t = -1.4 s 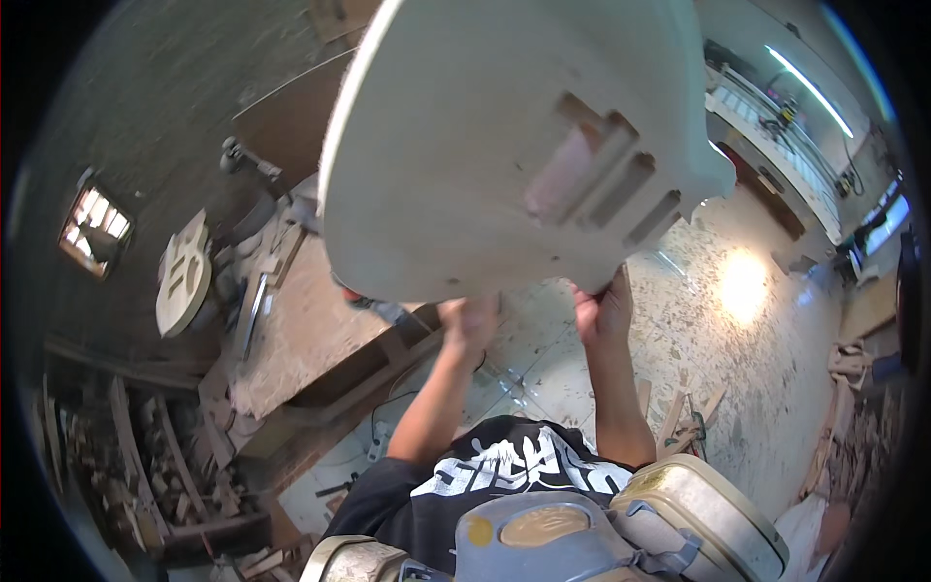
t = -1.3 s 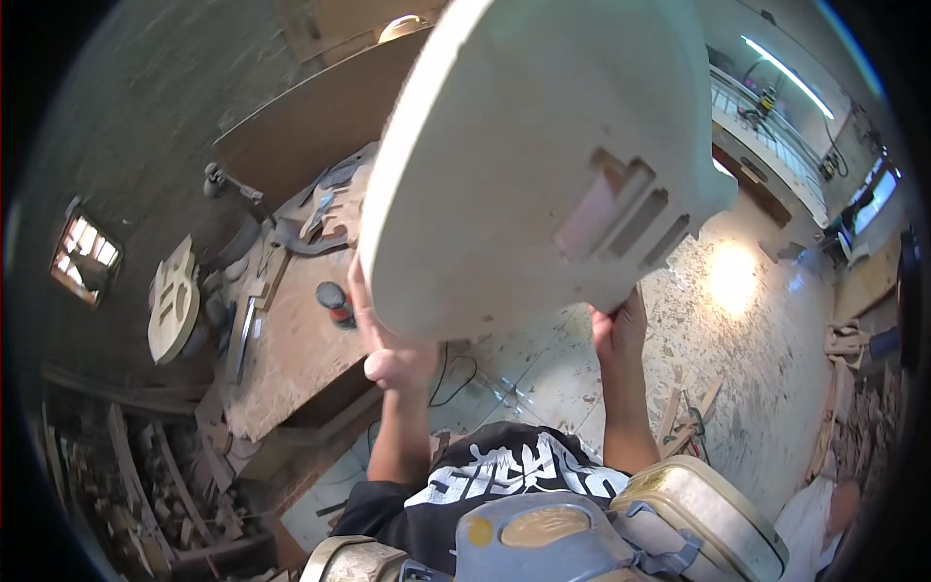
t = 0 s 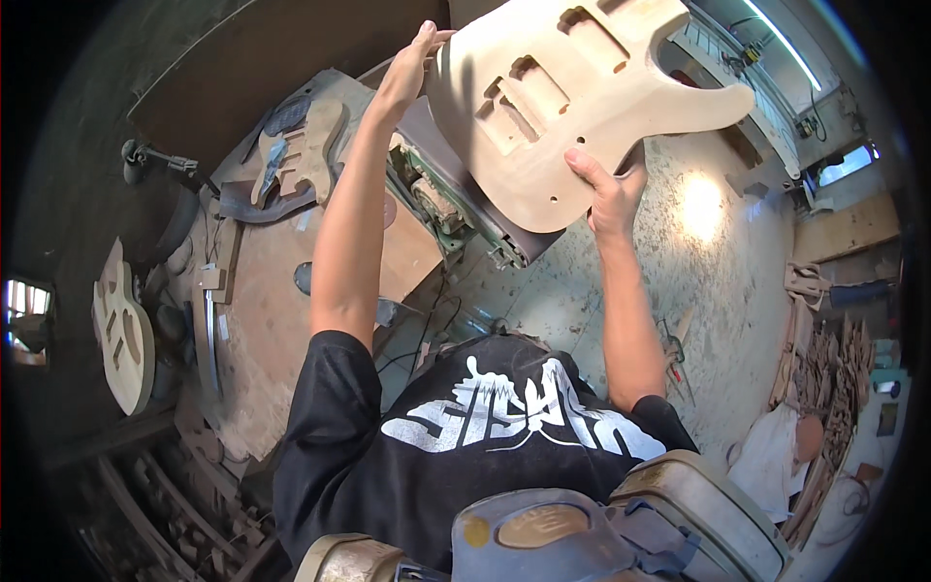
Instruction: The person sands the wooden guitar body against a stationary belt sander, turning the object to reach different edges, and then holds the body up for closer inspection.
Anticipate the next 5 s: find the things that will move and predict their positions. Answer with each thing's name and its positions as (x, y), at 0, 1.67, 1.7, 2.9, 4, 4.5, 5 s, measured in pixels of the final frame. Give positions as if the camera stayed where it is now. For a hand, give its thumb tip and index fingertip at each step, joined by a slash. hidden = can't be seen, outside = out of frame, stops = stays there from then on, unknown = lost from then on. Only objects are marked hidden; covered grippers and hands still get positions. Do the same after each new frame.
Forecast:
unfinished wooden guitar body: (560, 95) (501, 95) (499, 94) (504, 85) (507, 99) (511, 88) (492, 83)
left hand: (429, 26)/(455, 36) (397, 59)/(413, 64) (400, 61)/(418, 67) (410, 81)/(430, 87) (401, 69)/(416, 73) (416, 71)/(447, 78) (403, 61)/(435, 63)
right hand: (576, 153)/(607, 120) (510, 152)/(526, 122) (514, 152)/(529, 123) (532, 138)/(552, 100) (522, 168)/(539, 132) (547, 122)/(588, 94) (515, 82)/(514, 52)

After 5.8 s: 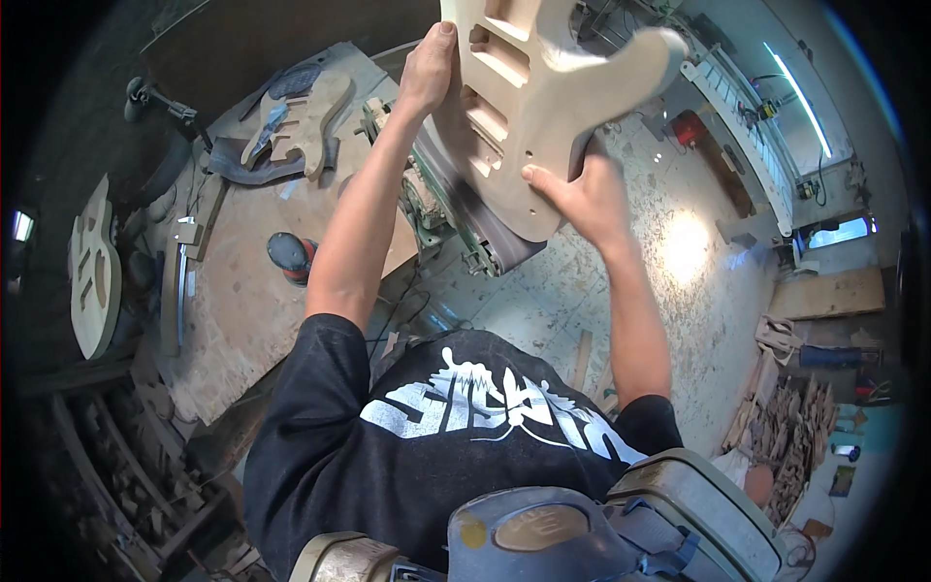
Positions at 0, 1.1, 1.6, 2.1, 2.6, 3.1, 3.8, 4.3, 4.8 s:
unfinished wooden guitar body: (524, 95) (622, 223) (584, 244) (553, 236) (589, 261) (636, 248) (591, 180) (541, 125) (530, 117)
left hand: (443, 25)/(460, 34) (660, 229)/(630, 136) (634, 295)/(644, 215) (590, 302)/(610, 236) (636, 337)/(656, 256) (668, 238)/(641, 152) (551, 40)/(522, 57) (463, 16)/(488, 38) (451, 11)/(487, 27)
right hand: (531, 171)/(556, 139) (592, 310)/(596, 269) (559, 328)/(570, 299) (517, 298)/(524, 284) (556, 346)/(567, 327) (619, 373)/(642, 338) (684, 300)/(701, 250) (670, 149)/(671, 125) (662, 104)/(661, 90)

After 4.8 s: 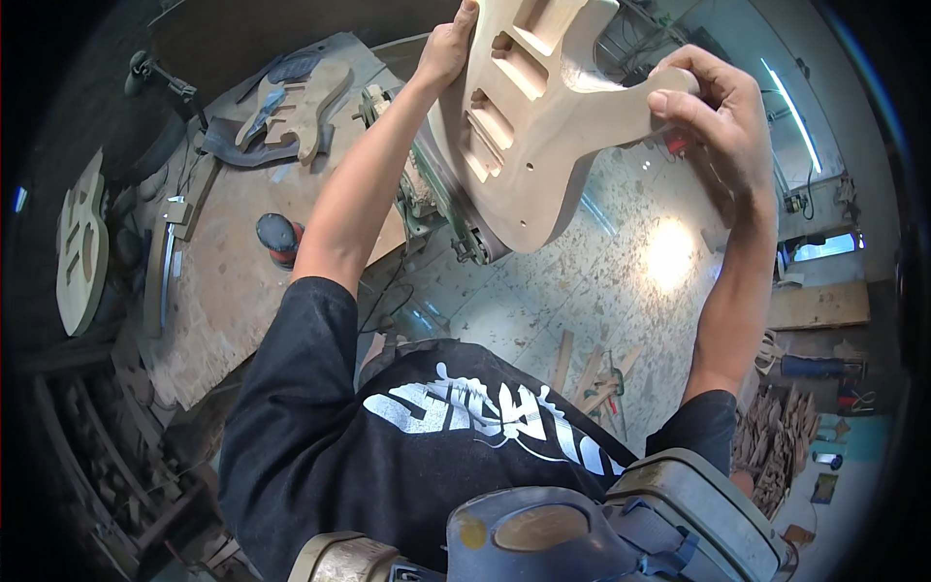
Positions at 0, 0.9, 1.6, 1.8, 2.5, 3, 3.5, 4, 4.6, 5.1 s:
unfinished wooden guitar body: (531, 109) (622, 174) (530, 207) (549, 181) (611, 196) (576, 195) (539, 195) (561, 168) (556, 120) (541, 91)
left hand: (463, 5)/(494, 24) (562, 86)/(623, 122) (571, 186)/(597, 229) (507, 71)/(550, 109) (571, 91)/(550, 85) (516, 76)/(505, 92) (473, 57)/(475, 71) (442, 52)/(476, 66) outside/(466, 6) (441, 8)/(459, 29)
right hand: (658, 98)/(657, 87) (711, 30)/(701, 15) (621, 283)/(631, 242) (623, 276)/(604, 276) (634, 285)/(619, 282) (562, 308)/(587, 304) (516, 309)/(535, 298) (583, 297)/(605, 283) (635, 196)/(679, 180) (615, 101)/(642, 101)

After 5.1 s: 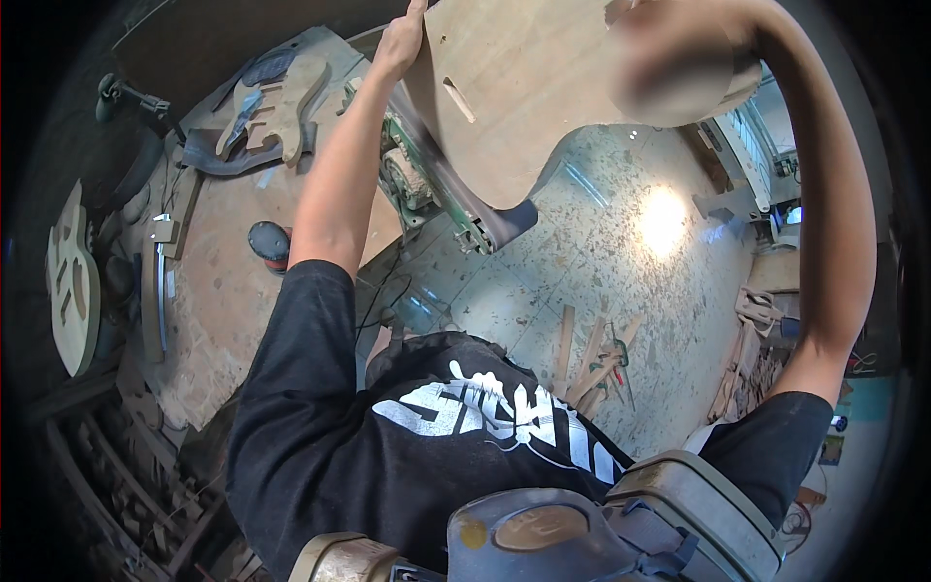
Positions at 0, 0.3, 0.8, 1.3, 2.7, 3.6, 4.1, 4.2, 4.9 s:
unfinished wooden guitar body: (531, 73) (520, 71) (572, 145) (550, 211) (623, 223) (562, 110) (503, 68) (473, 72) (601, 119)
left hand: outside/(434, 13) (402, 3)/(429, 19) outside (640, 202)/(636, 150) (594, 62)/(610, 46) (427, 33)/(437, 61) (388, 26)/(425, 29) (402, 32)/(440, 33) (539, 106)/(580, 119)
right hand: (621, 87)/(644, 83) (624, 78)/(657, 58) (627, 281)/(644, 249) (507, 289)/(530, 269) (632, 351)/(646, 319) (669, 126)/(693, 104) unknown

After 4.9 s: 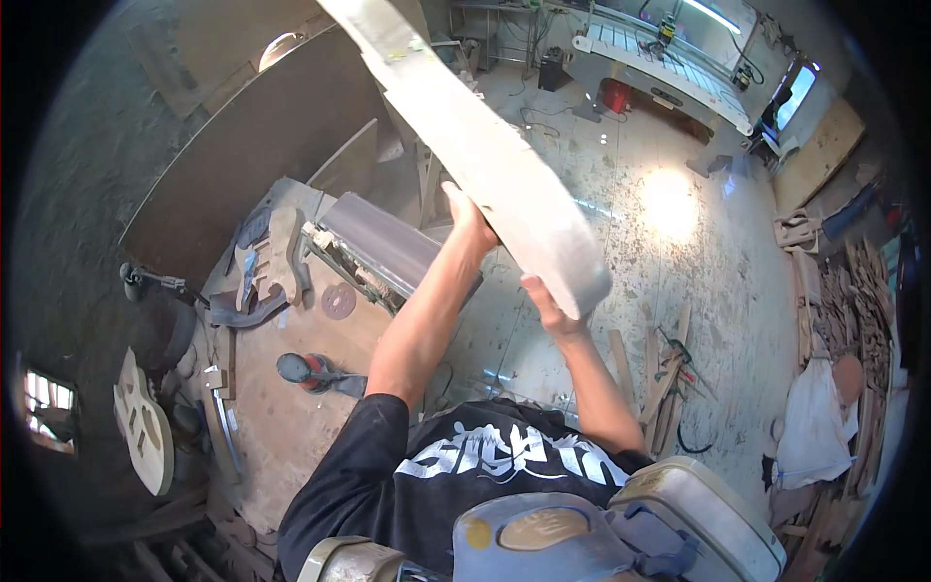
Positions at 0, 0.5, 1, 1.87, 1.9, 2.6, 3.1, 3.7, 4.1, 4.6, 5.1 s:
unfinished wooden guitar body: (487, 160) (597, 253) (576, 370) (537, 350) (539, 349) (552, 347) (551, 344) (532, 333) (525, 337) (519, 345) (510, 351)
left hand: (446, 178)/(491, 166) (522, 234)/(553, 242) (515, 343)/(514, 335) (477, 332)/(475, 327) (478, 331)/(475, 327) (484, 333)/(484, 332) (483, 330)/(483, 328) (475, 327)/(479, 323) (467, 332)/(473, 330) (455, 332)/(470, 334) (461, 345)/(483, 349)
right hand: (519, 281)/(546, 243) (642, 324)/(672, 301) (614, 411)/(634, 371) (563, 377)/(577, 334) (563, 377)/(578, 333) (577, 375)/(592, 331) (576, 369)/(590, 326) (550, 352)/(563, 316) (537, 352)/(549, 319) (524, 352)/(534, 322) (512, 355)/(520, 323)

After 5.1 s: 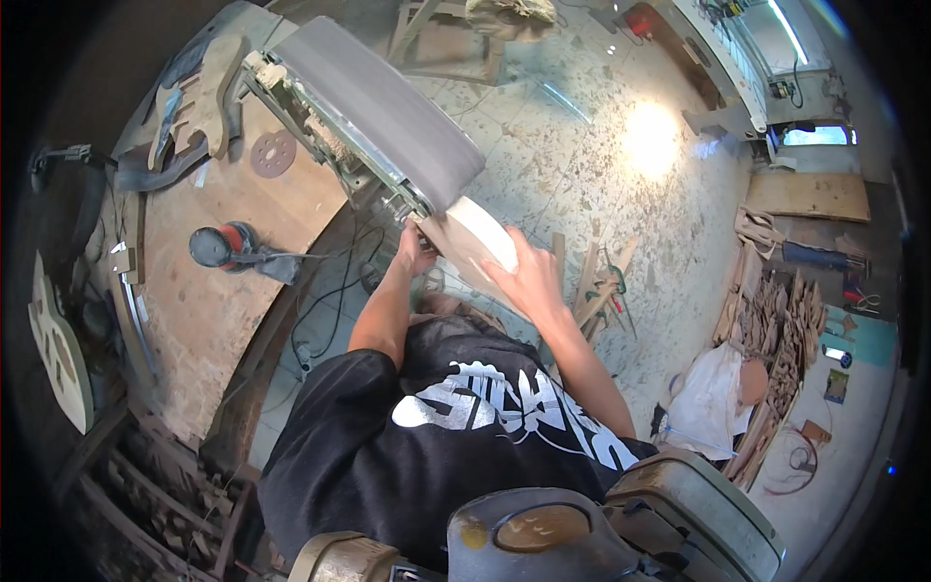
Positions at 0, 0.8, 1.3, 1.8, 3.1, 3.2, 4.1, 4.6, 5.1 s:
unfinished wooden guitar body: (473, 244) (547, 277) (535, 262) (535, 256) (546, 255) (543, 251) (515, 243) (494, 241) (489, 247)
left hand: (410, 218)/(432, 226) (457, 221)/(455, 214) (449, 215)/(443, 204) (448, 217)/(441, 202) (453, 214)/(455, 209) (451, 212)/(453, 205) (429, 206)/(436, 199) (425, 213)/(434, 209) (436, 227)/(446, 227)
right hand: (489, 264)/(506, 228) (593, 337)/(623, 292) (579, 318)/(609, 278) (576, 311)/(607, 267) (593, 300)/(618, 264) (591, 293)/(615, 258) (543, 282)/(570, 245) (512, 266)/(535, 234) (497, 256)/(516, 223)

